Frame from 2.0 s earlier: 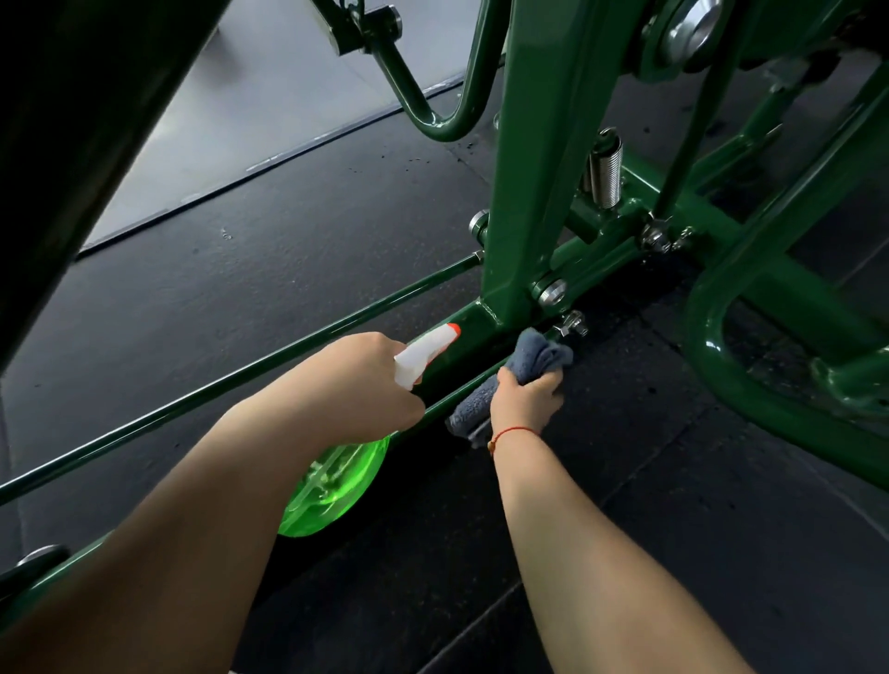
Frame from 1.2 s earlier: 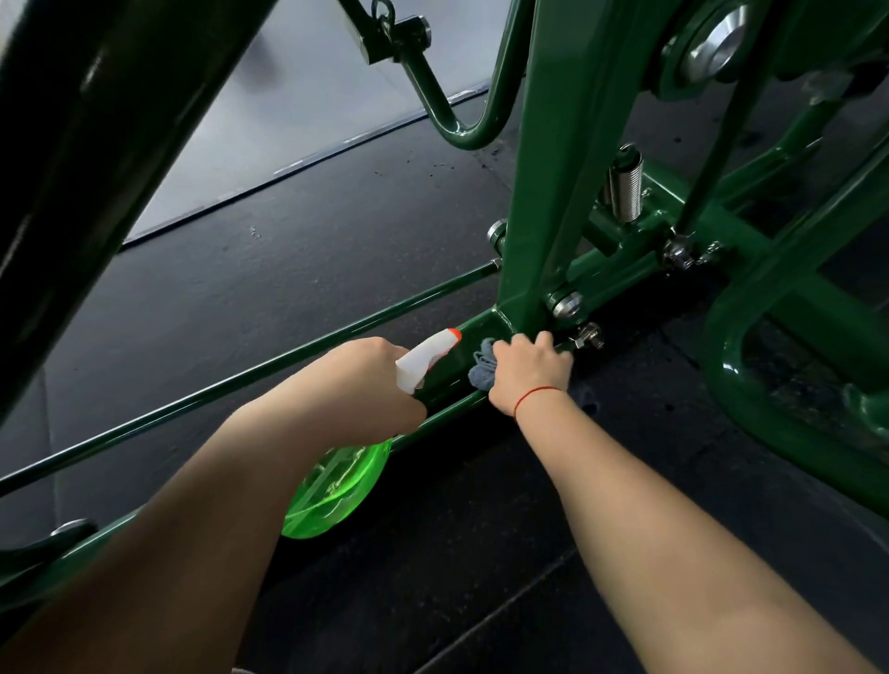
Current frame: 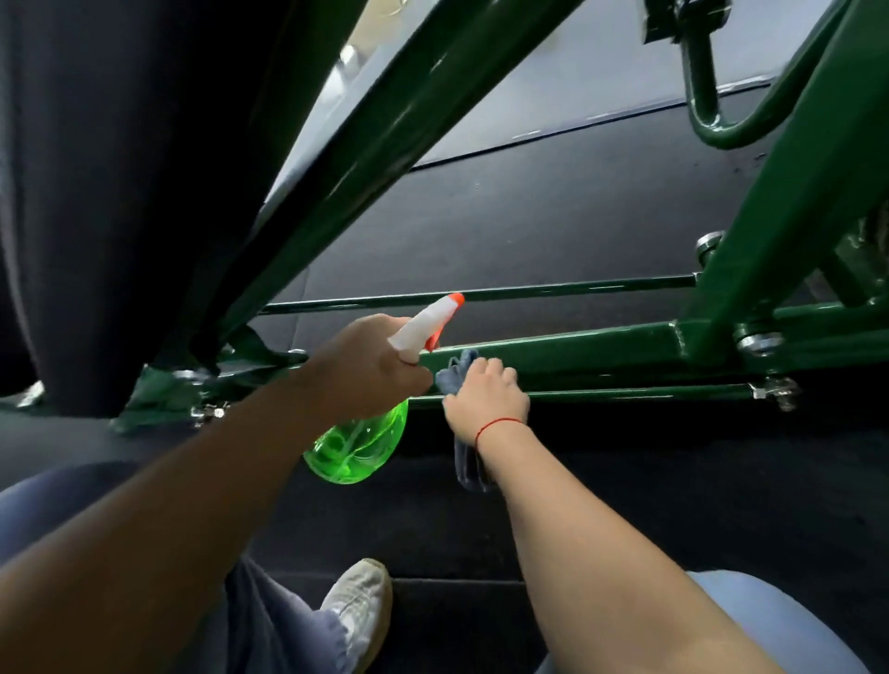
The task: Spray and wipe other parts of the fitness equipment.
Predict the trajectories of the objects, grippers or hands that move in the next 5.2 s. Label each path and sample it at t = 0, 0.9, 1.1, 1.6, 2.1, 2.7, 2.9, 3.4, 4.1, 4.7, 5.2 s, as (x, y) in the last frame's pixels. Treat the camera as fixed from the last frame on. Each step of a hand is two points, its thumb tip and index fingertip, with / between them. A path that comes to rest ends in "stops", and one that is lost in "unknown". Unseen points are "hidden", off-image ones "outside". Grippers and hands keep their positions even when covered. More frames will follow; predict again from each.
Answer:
green spray bottle with white nozzle: (368, 424) (250, 512) (199, 518) (102, 530) (96, 521) (133, 516) (127, 512) (82, 540) (121, 517) (116, 511) (77, 531)
gray-blue cleaning cloth: (460, 396) (504, 390) (443, 388) (271, 407) (287, 418) (287, 450) (277, 448) (285, 424) (344, 383) (322, 398) (395, 419)
left hand: (421, 371)/(450, 344) (299, 453)/(317, 436) (244, 470)/(274, 440) (150, 484)/(154, 471) (128, 490)/(152, 463) (157, 448)/(166, 443) (156, 450)/(153, 446) (126, 482)/(132, 468) (171, 456)/(167, 450) (165, 456)/(153, 450) (132, 470)/(103, 470)
right hand: (452, 387)/(482, 365) (497, 382)/(527, 374) (433, 384)/(460, 373) (264, 422)/(273, 378) (292, 430)/(281, 386) (261, 402)/(289, 397) (250, 394)/(268, 394) (242, 389)/(266, 395) (336, 390)/(363, 374) (316, 412)/(337, 378) (411, 430)/(416, 426)

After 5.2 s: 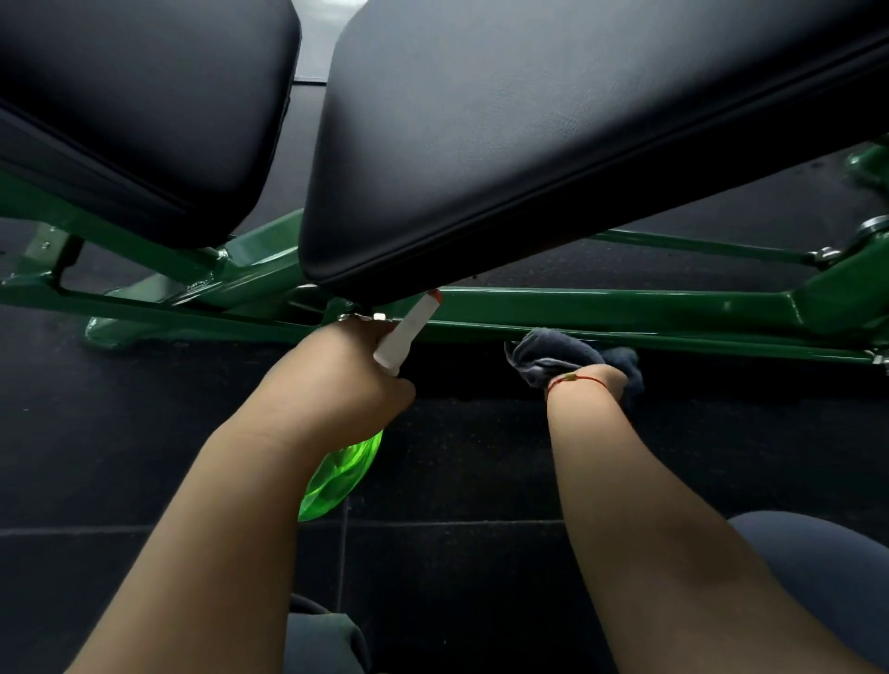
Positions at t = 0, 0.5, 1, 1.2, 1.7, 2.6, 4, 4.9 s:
green spray bottle with white nozzle: (349, 456) (311, 468) (335, 455) (333, 459) (346, 450) (448, 444) (395, 491) (189, 550)
gray-blue cleaning cloth: (567, 356) (424, 350) (544, 354) (472, 356) (459, 344) (625, 366) (468, 308) (423, 324)
left hand: (400, 379)/(392, 374) (358, 393)/(345, 395) (373, 382)/(420, 300) (373, 379)/(394, 346) (399, 368)/(413, 355) (519, 394)/(519, 357) (432, 426)/(463, 410) (232, 472)/(252, 387)
right hand: (602, 367)/(589, 365) (444, 340)/(415, 330) (582, 344)/(563, 341) (505, 344)/(480, 330) (497, 335)/(494, 329) (664, 363)/(693, 373) (457, 336)/(433, 288) (387, 334)/(390, 293)

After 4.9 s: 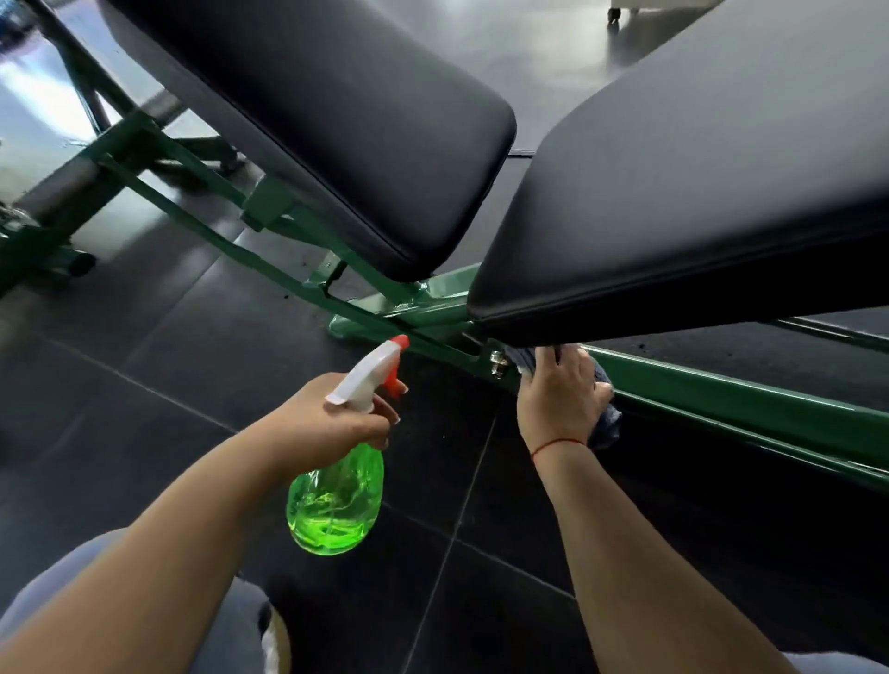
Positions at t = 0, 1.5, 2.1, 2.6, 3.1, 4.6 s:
green spray bottle with white nozzle: (344, 475) (344, 385) (258, 356) (307, 384) (307, 380) (274, 379)
gray-blue cleaning cloth: (563, 375) (427, 307) (446, 269) (453, 262) (462, 255) (479, 333)
left hand: (382, 436)/(410, 383) (368, 334)/(362, 334) (312, 308)/(299, 309) (321, 311)/(338, 294) (336, 321)/(322, 321) (301, 333)/(292, 328)
right hand: (526, 376)/(539, 341) (426, 326)/(438, 281) (420, 291)/(417, 261) unknown

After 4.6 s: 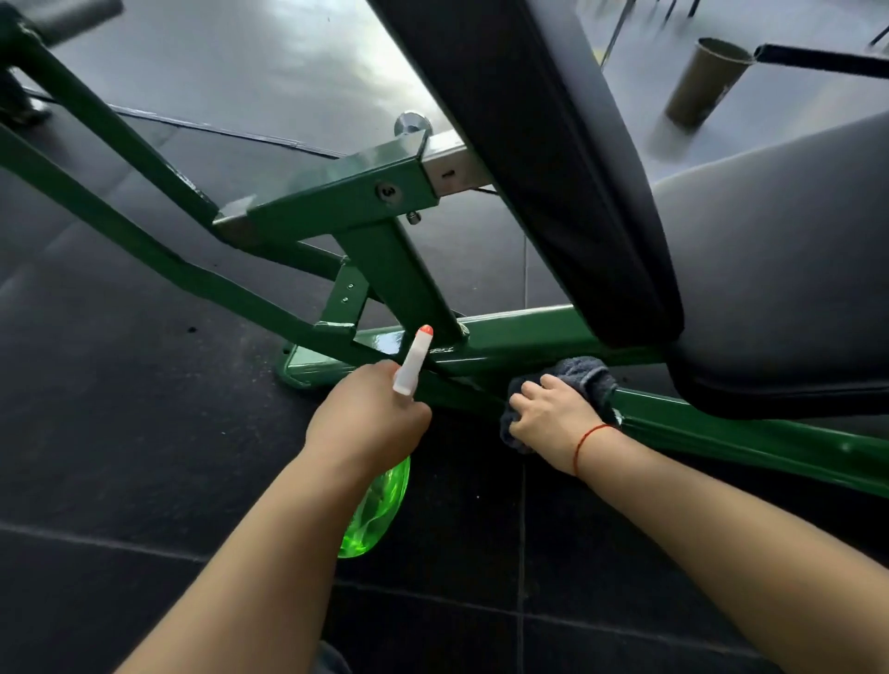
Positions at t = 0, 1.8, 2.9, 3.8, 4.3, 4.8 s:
green spray bottle with white nozzle: (382, 484) (401, 481) (354, 507) (152, 509) (136, 534) (64, 573)
gray-blue cleaning cloth: (567, 386) (508, 420) (474, 414) (324, 321) (319, 295) (322, 314)
left hand: (409, 410)/(399, 405) (441, 417)/(424, 401) (388, 431)/(384, 410) (175, 363)/(139, 336) (158, 380)/(132, 359) (68, 417)/(44, 401)
right hand: (537, 432)/(532, 431) (538, 403)/(571, 419) (491, 418)/(514, 421) (356, 344)/(308, 304) (321, 288)/(333, 272) (318, 330)/(320, 293)

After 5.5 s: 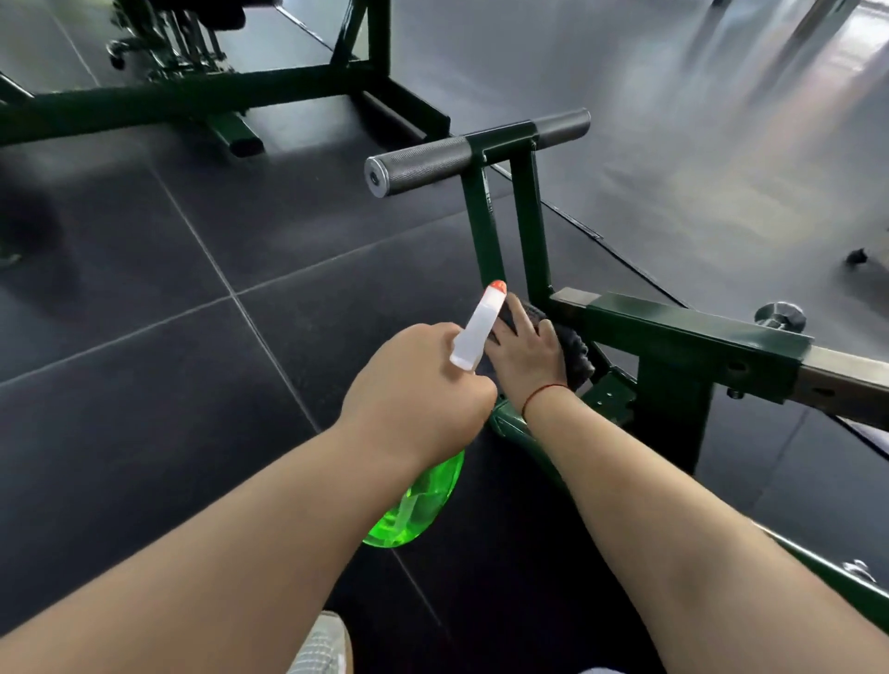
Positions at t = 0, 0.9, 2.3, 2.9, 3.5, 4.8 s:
green spray bottle with white nozzle: (428, 481) (431, 518) (484, 523) (506, 531) (504, 496) (493, 423)
gray-blue cleaning cloth: (564, 353) (574, 389) (697, 551) (638, 489) (596, 474) (638, 314)
left hand: (464, 381)/(461, 366) (485, 403)/(469, 406) (557, 447)/(550, 435) (574, 458)/(563, 444) (585, 461)/(645, 381) (537, 348)/(530, 329)
right hand: (498, 354)/(484, 327) (506, 411)/(496, 379) (644, 589)/(637, 573) (592, 518)/(579, 492) (618, 491)/(576, 444) (572, 318)/(572, 281)

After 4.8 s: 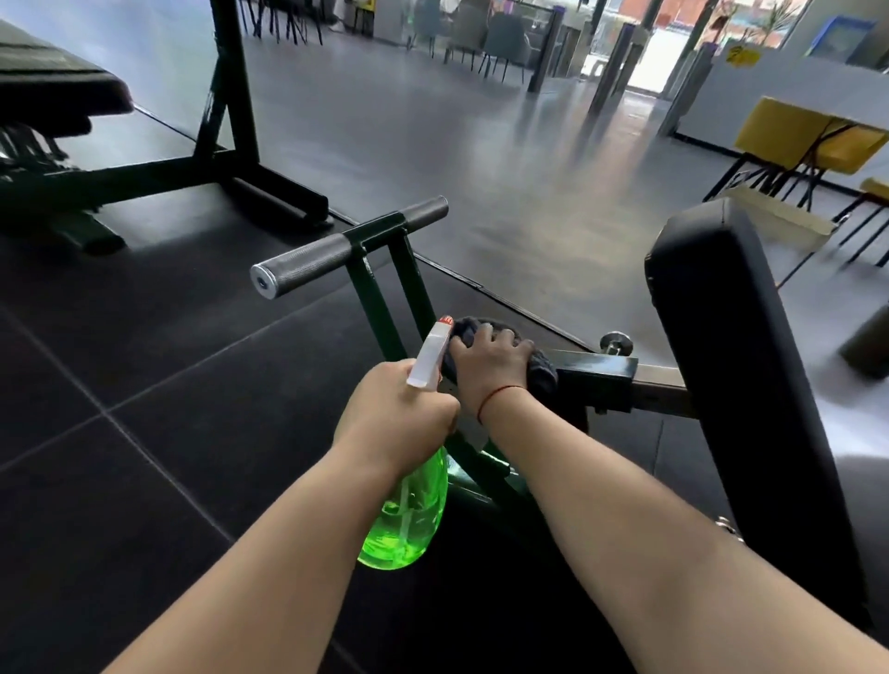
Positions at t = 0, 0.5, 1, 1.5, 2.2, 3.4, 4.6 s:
green spray bottle with white nozzle: (413, 489) (424, 485) (408, 523) (452, 566) (461, 582) outside (275, 399)
gray-blue cleaning cloth: (517, 359) (568, 365) (529, 370) (604, 444) (580, 448) (622, 544) (357, 257)
left hand: (436, 412)/(428, 397) (453, 406)/(453, 376) (440, 443)/(422, 430) (488, 481)/(466, 464) (514, 506)/(489, 465) (546, 605)/(543, 525) (302, 342)/(289, 333)
right hand: (466, 372)/(459, 339) (570, 388)/(557, 351) (484, 399)/(466, 366) (575, 470)/(553, 452) (553, 483)/(537, 467) (610, 550)/(596, 532) (364, 287)/(371, 233)

